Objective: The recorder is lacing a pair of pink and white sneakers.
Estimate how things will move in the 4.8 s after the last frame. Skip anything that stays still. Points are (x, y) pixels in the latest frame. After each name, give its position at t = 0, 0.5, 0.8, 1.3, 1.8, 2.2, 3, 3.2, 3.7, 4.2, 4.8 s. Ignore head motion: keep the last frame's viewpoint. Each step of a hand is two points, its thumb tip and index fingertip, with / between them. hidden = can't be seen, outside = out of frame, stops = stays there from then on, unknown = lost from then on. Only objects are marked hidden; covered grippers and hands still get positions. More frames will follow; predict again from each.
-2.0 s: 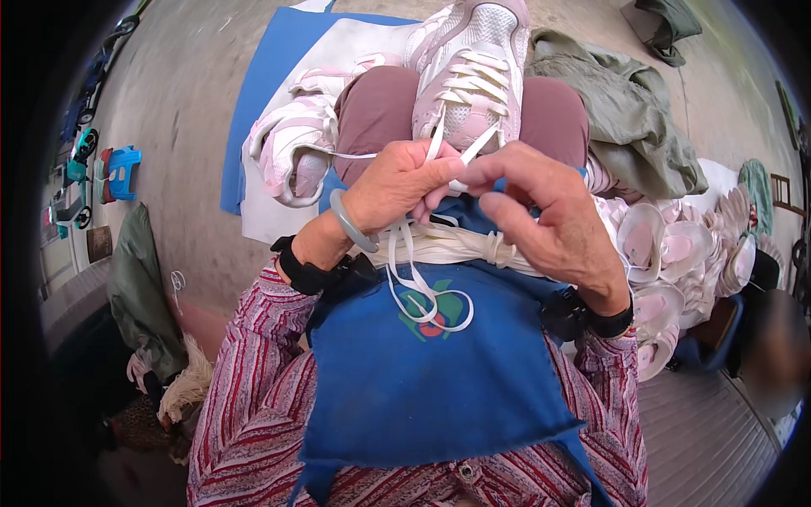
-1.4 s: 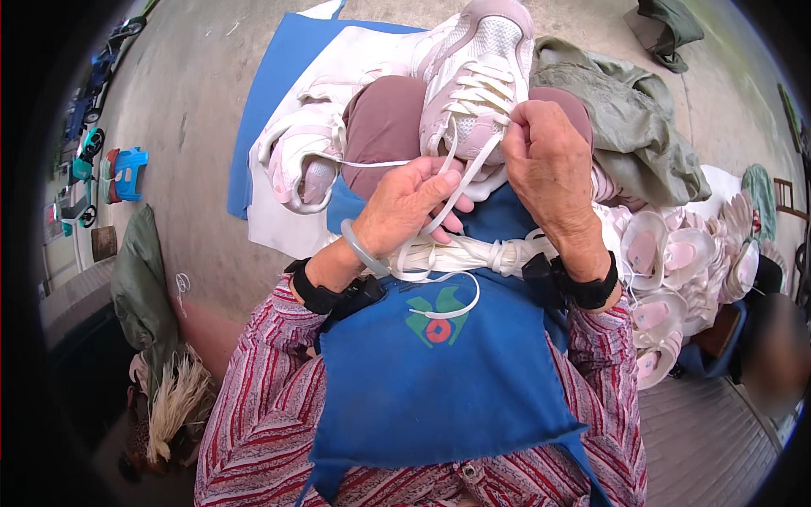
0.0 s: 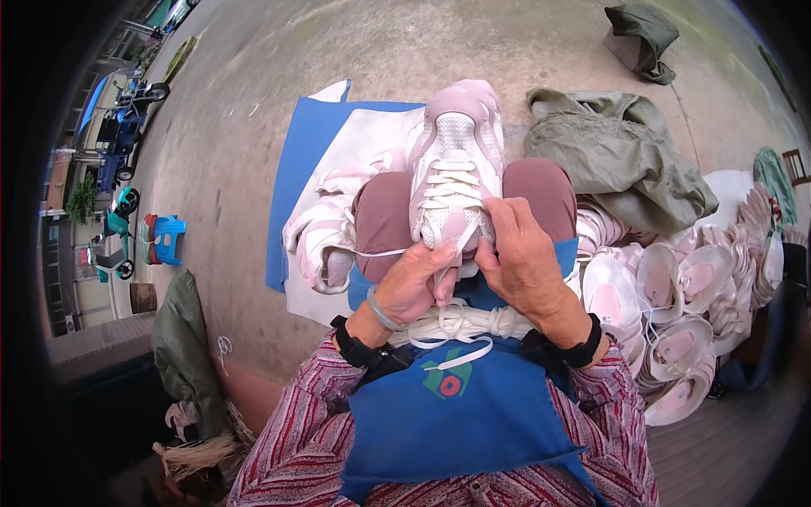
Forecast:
white shoelace: (466, 236) (467, 235) (457, 244) (460, 254) (441, 257) (460, 246) (458, 240) (460, 242) (467, 230) (483, 203) (483, 191)
left hand: (445, 239)/(461, 251) (445, 239)/(469, 257) (435, 262)/(452, 287) (436, 296)/(447, 325) (446, 301)/(454, 325) (388, 232)/(394, 241) (414, 208)/(416, 194) (414, 209)/(418, 194) (420, 200)/(423, 187) (449, 209)/(443, 193) (447, 190)/(445, 187)
right hand: (489, 240)/(489, 201) (497, 237)/(495, 201) (495, 241)/(499, 209) (479, 267)/(480, 242) (449, 285)/(447, 276) (530, 225)/(526, 214) (521, 201)/(517, 195) (516, 211)/(513, 205) (502, 207)/(503, 203) (506, 215)/(509, 211) (505, 214)/(516, 202)

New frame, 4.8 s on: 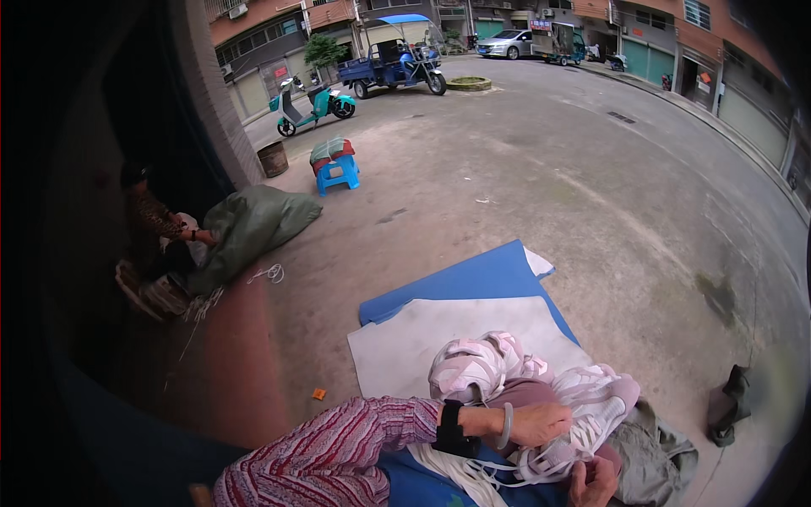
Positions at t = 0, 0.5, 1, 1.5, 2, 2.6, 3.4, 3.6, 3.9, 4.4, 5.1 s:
left hand: (571, 426)/(568, 421) (566, 403)/(555, 410) (557, 428)/(558, 422) (565, 409)/(552, 414) (561, 399)/(552, 418) (546, 396)/(539, 407) (520, 451)/(518, 443) (521, 446)/(515, 447) (530, 439)/(528, 446) (543, 441)/(535, 455) (517, 487)/(512, 490)
right hand: (580, 464)/(590, 462) (601, 452)/(604, 451) (591, 458)/(596, 452) (609, 455)/(611, 450) (606, 457)/(605, 450) (615, 456)/(615, 447) (544, 468)/(547, 457) (535, 467)/(539, 459) (543, 463)/(550, 459) (502, 472)/(511, 468) (540, 457)/(529, 454)

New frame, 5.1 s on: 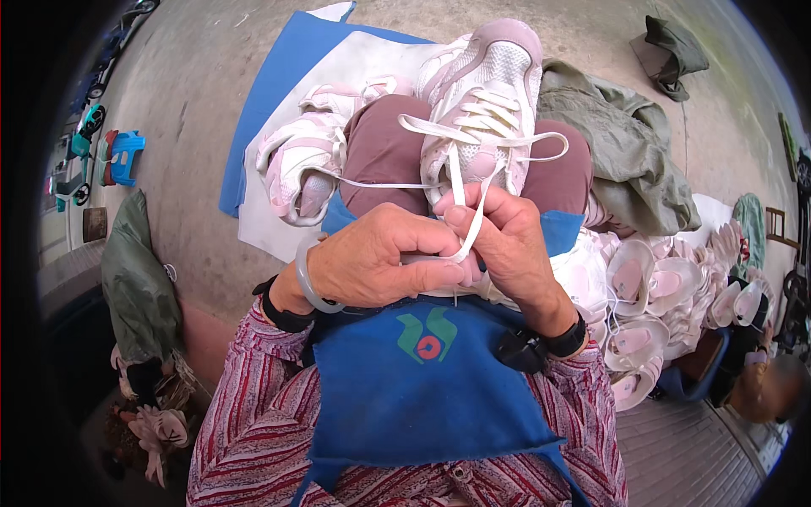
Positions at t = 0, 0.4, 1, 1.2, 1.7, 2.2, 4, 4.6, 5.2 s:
white shoelace: (479, 142) (470, 146) (479, 147) (477, 147) (478, 145) (477, 146) (480, 151) (473, 154) (455, 159)
left hand: (456, 276)/(457, 277) (341, 137)/(352, 167) (327, 128)/(343, 146) (328, 125)/(347, 137) (342, 137)/(355, 151) (477, 183)/(490, 183) (305, 142)/(313, 177) (437, 221)/(434, 262) (396, 236)/(388, 252)
right hand: (457, 203)/(441, 206) (563, 188)/(539, 199) (584, 193)/(584, 182) (571, 226)/(566, 205) (548, 227)/(546, 214) (557, 201)/(561, 189) (660, 321)/(633, 315) (414, 394)/(392, 383) (475, 191)/(467, 170)

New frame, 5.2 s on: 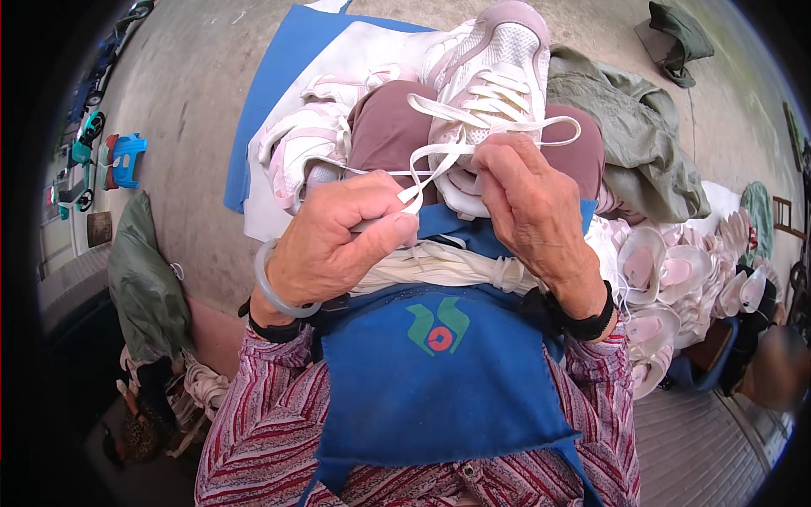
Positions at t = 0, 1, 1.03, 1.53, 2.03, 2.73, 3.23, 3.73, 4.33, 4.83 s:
white shoelace: (466, 144) (475, 147) (483, 146) (488, 136) (485, 135) (485, 125) stops
left hand: (407, 224)/(399, 242) (424, 245)/(423, 243) (413, 233)/(412, 234) (341, 126)/(348, 151) (320, 116)/(320, 154) (500, 164)/(505, 159) (505, 161)/(511, 158) (508, 165)/(512, 161) (503, 163)/(502, 158) (425, 119)/(437, 134)
right hand: (487, 178)/(478, 156) (488, 174)/(472, 193) (504, 175)/(487, 190) (604, 177)/(596, 195) (576, 224)/(580, 200) (546, 222)/(546, 214) (546, 172)/(552, 167) (541, 183)/(545, 170) (533, 168)/(534, 153) (492, 173)/(499, 132)

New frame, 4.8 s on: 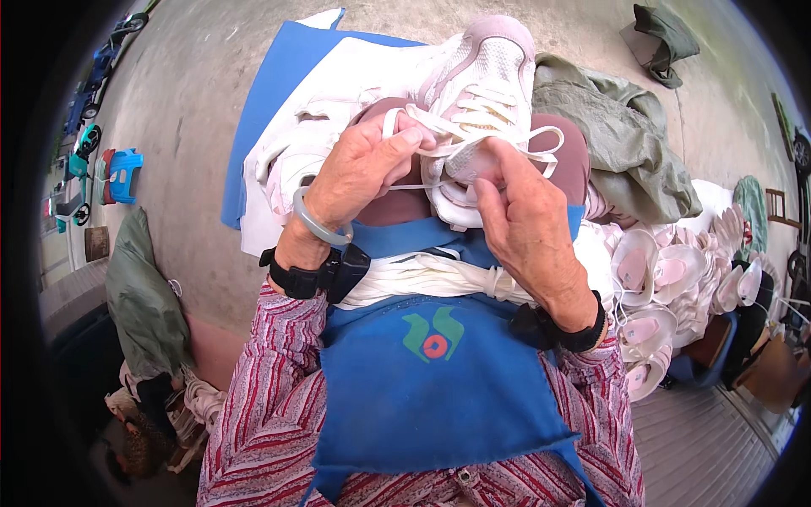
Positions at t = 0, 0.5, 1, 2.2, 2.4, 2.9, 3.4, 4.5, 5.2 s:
pink and white sneaker upper: (485, 112) (486, 108) (489, 106) (488, 107) (489, 107) (491, 108) (488, 113) (294, 112) (281, 129)
white shoelace: (476, 134) (479, 131) (481, 122) (483, 116) (486, 115) (493, 123) (486, 137) (209, 100) hidden
left hand: (417, 133)/(429, 146) (400, 131)/(423, 143) (426, 145)/(429, 136) (430, 141)/(421, 126) (435, 150)/(428, 135) (450, 150)/(446, 121) (472, 247)/(475, 216) (191, 150)/(221, 116) (399, 111)/(398, 64)
right hand: (484, 183)/(489, 143) (466, 195)/(461, 160) (470, 171)/(465, 161) (457, 166)/(456, 155) (457, 168)/(457, 157) (487, 175)/(484, 175) (561, 116)/(568, 98) (489, 122)/(496, 101) (493, 179)/(516, 134)

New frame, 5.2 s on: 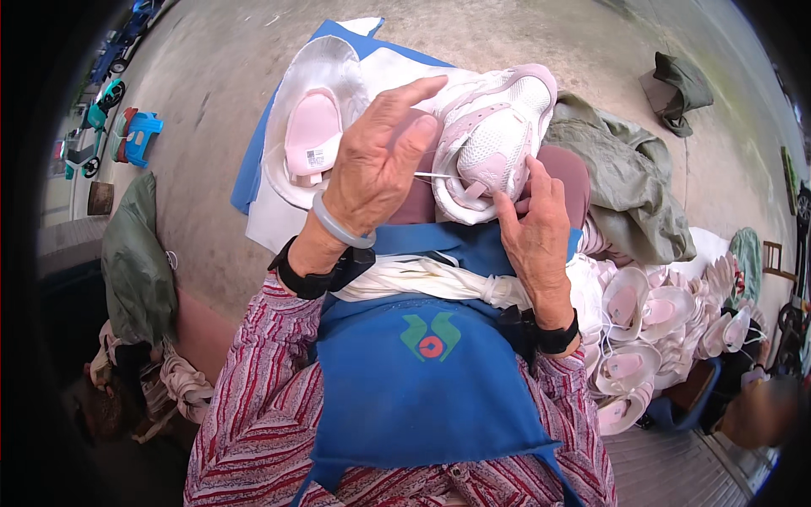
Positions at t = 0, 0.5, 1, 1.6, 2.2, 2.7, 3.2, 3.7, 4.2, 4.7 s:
pink and white sneaker upper: (497, 139) (489, 141) (486, 121) (482, 139) (492, 148) stops
white shoelace: hidden hidden hidden hidden hidden (542, 269) (542, 271) (619, 263) (560, 224) (411, 184)
left hand: (433, 126)/(438, 84) (445, 153)/(452, 125) (436, 153)/(424, 150) (454, 182)/(449, 132) (448, 196)/(470, 138) (490, 266)/(495, 258) (495, 284)/(501, 269) (505, 284)/(510, 272) (525, 261)/(539, 237) (297, 85)/(322, 94)
right hand: (502, 202)/(529, 163) (527, 185)/(534, 148) (462, 191)/(471, 134) (498, 184)/(518, 140) (533, 207)/(538, 191) (543, 289)/(545, 276) (545, 295)/(546, 286) (671, 260)/(672, 255) (576, 212)/(573, 184) (493, 237)/(493, 232)

